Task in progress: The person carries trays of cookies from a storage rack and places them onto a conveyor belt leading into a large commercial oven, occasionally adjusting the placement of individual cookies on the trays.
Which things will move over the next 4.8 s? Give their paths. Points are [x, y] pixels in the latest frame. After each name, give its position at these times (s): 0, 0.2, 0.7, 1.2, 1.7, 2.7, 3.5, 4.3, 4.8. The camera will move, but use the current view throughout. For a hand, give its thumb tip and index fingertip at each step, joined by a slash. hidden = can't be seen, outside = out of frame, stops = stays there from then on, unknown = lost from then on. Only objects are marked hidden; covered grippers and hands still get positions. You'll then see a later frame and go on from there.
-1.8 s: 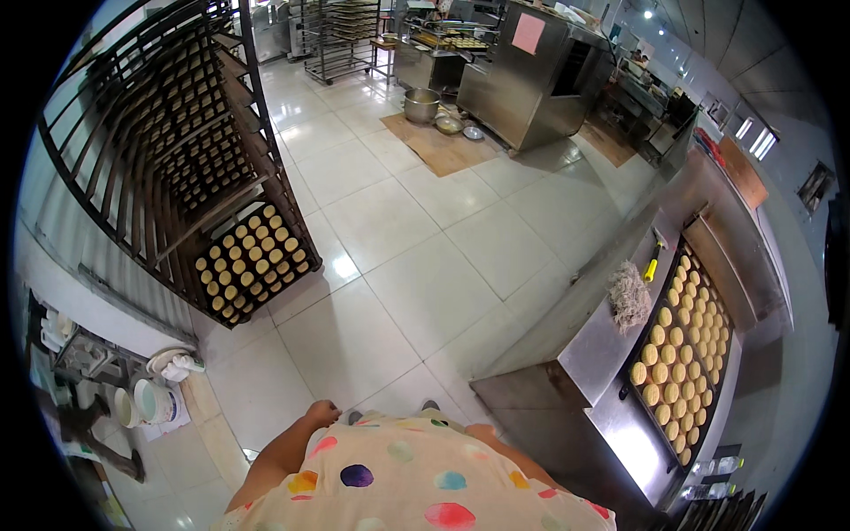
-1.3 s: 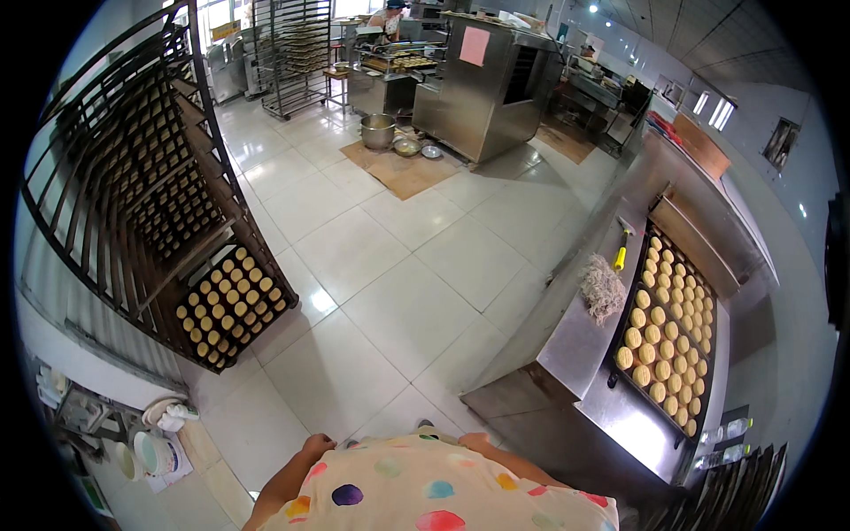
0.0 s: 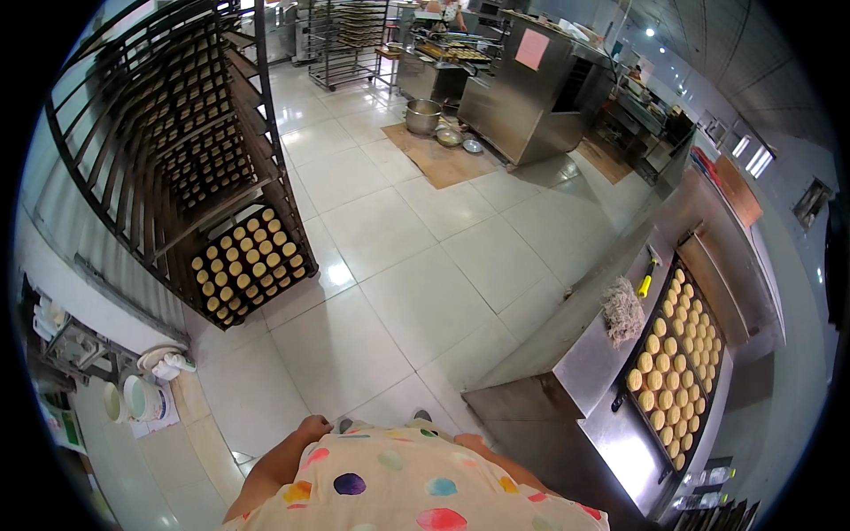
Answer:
black baking tray of round cookies: [244, 262] [244, 262] [244, 262] [244, 262] [244, 262] [243, 267] [261, 297] [322, 372] [485, 427]
left hand: [332, 428]/[326, 428] [332, 429]/[328, 431] [330, 441]/[328, 447] [293, 439]/[294, 447] [254, 385]/[256, 389] [225, 317]/[223, 317] [213, 336]/[224, 352] [217, 379]/[227, 398] [311, 396]/[325, 391]
right hand: [455, 447]/[456, 446] [456, 446]/[456, 444] [451, 437]/[454, 434] [394, 403]/[398, 400] [348, 333]/[351, 336] [296, 267]/[297, 265] [330, 265]/[340, 279] [437, 399]/[436, 420] [578, 501]/[557, 502]

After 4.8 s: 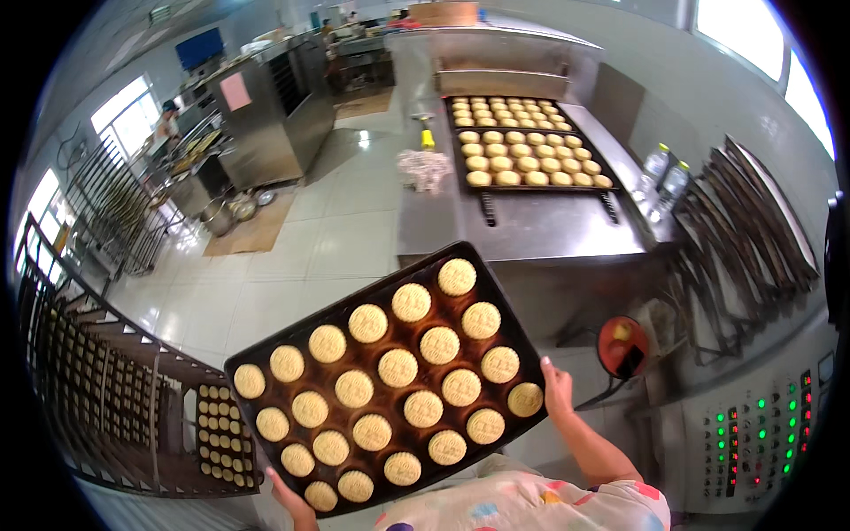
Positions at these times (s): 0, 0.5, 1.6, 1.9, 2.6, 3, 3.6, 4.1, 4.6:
black baking tray of round cookies: [394, 385] [566, 301] [568, 229] [567, 229] [565, 225] [568, 226] [564, 226] [554, 231] [556, 231]
left hand: [267, 470]/[282, 461] [404, 341]/[418, 349] [452, 263]/[458, 286] [449, 262]/[455, 286] [454, 267]/[455, 287] stops
right hand: [544, 361]/[537, 376] [671, 331]/[660, 351] [650, 263]/[644, 274] [648, 260]/[643, 272] stops

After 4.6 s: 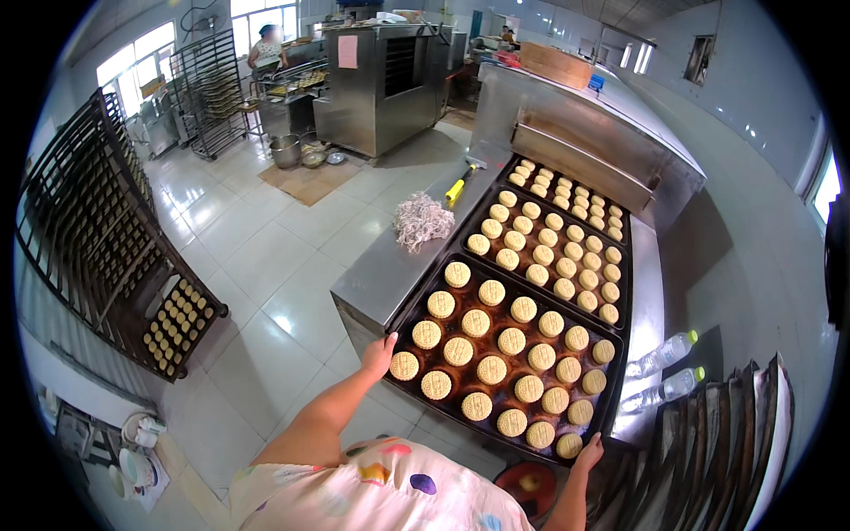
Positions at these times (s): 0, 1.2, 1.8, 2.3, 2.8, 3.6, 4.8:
black baking tray of round cookies: [506, 358] [511, 359] [513, 357] [512, 363] [510, 362] [515, 362] [526, 335]
left hand: [395, 334]/[392, 345] [396, 334]/[393, 345] [395, 334]/[391, 347] [394, 333]/[390, 344] [394, 332]/[388, 346] [391, 344]/[399, 356] [415, 349]/[411, 346]
right hand: [599, 432]/[594, 435] [600, 435]/[594, 438] [599, 435]/[593, 439] [597, 436]/[589, 440] [596, 436]/[589, 441] [593, 451]/[579, 447] [569, 425]/[569, 424]

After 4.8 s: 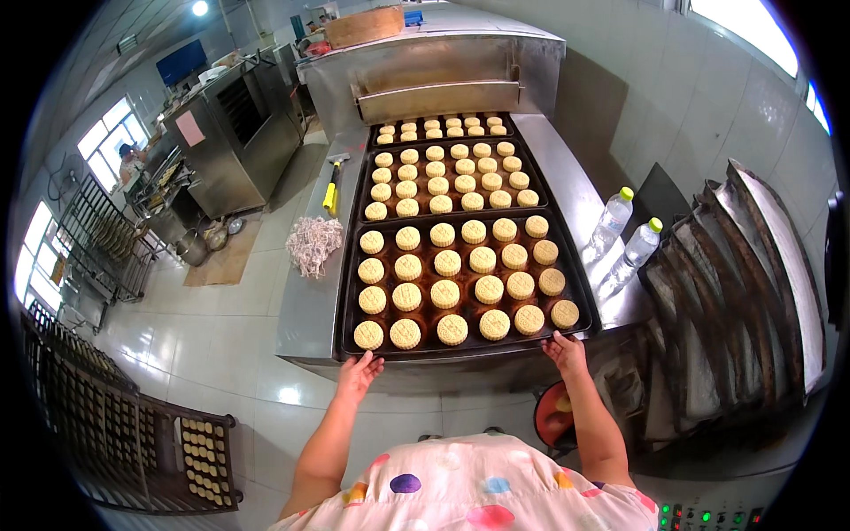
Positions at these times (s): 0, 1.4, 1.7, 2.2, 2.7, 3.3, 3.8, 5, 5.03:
left hand: [369, 354]/[367, 353] [372, 346]/[372, 349] [374, 343]/[377, 349] [394, 428]/[393, 433] [394, 441]/[392, 446] [371, 470]/[373, 478] [373, 459]/[375, 464] outside outside
right hand: [557, 331]/[556, 331] [555, 325]/[553, 326] [554, 323]/[549, 328] [537, 429]/[538, 434] [526, 443]/[529, 444] [516, 442]/[521, 444] [482, 417]/[483, 417] [432, 462]/[436, 460] [426, 465]/[431, 462]

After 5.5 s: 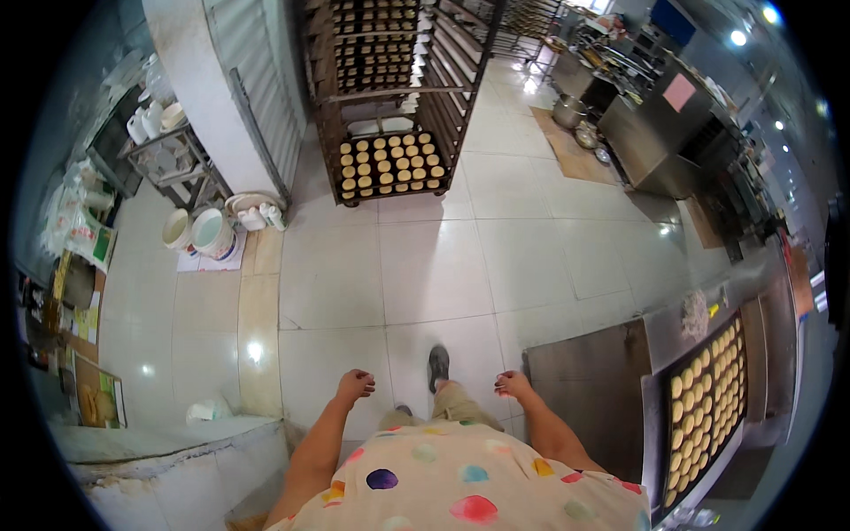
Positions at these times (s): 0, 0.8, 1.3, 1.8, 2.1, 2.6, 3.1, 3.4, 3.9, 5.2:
black baking tray of round cookies: [389, 162] [389, 162] [388, 168] [391, 188] [393, 203] [426, 244] [502, 292] [594, 379] [619, 428] [618, 428]
left hand: [371, 376]/[371, 377] [364, 233]/[363, 235] [354, 200]/[352, 203] [346, 224]/[347, 226] [332, 213]/[336, 226] [339, 272]/[345, 287] [361, 301]/[369, 313] [453, 344]/[446, 357] [576, 332]/[562, 343] [580, 324]/[573, 336]
right hand: [496, 377]/[497, 377] [458, 218]/[457, 222] [438, 188]/[437, 189] [456, 203]/[452, 204] [465, 196]/[460, 203] [510, 254]/[509, 269] [614, 323]/[602, 336] [668, 443]/[656, 439] [625, 523]/[615, 520] [607, 527]/[595, 530]

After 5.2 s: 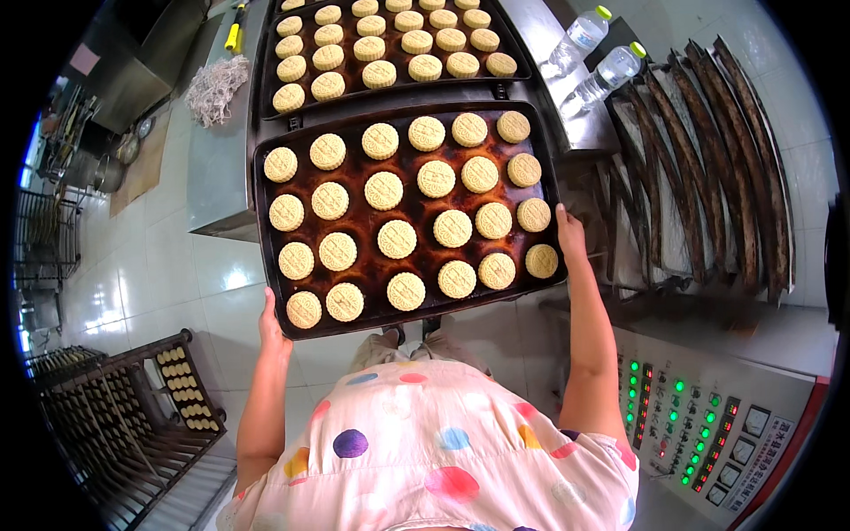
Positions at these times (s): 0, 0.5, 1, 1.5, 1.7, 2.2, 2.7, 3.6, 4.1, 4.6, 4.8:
black baking tray of round cookies: [409, 210] [411, 208] [409, 208] [412, 208] [411, 199] [454, 152] [446, 144] [463, 138] [449, 125] [450, 120] [454, 121]
round patterned yellow cookie: [497, 271] [497, 271] [494, 278] [612, 150] stops
left hand: [268, 290]/[287, 283] [267, 289]/[284, 283] [268, 287]/[286, 282] [269, 285]/[290, 281] [283, 280]/[307, 280] [335, 210]/[357, 216] [333, 205]/[350, 216] [328, 207]/[343, 217] [324, 190]/[331, 193] [327, 188]/[333, 196] [330, 183]/[338, 191]
right hand: [560, 207]/[561, 213] [492, 289]/[503, 249] [493, 285]/[491, 254] [542, 259]/[559, 240] [584, 232]/[582, 225] [546, 157]/[542, 155] [541, 149]/[538, 146] [591, 162]/[585, 168] [585, 150]/[577, 152] stops

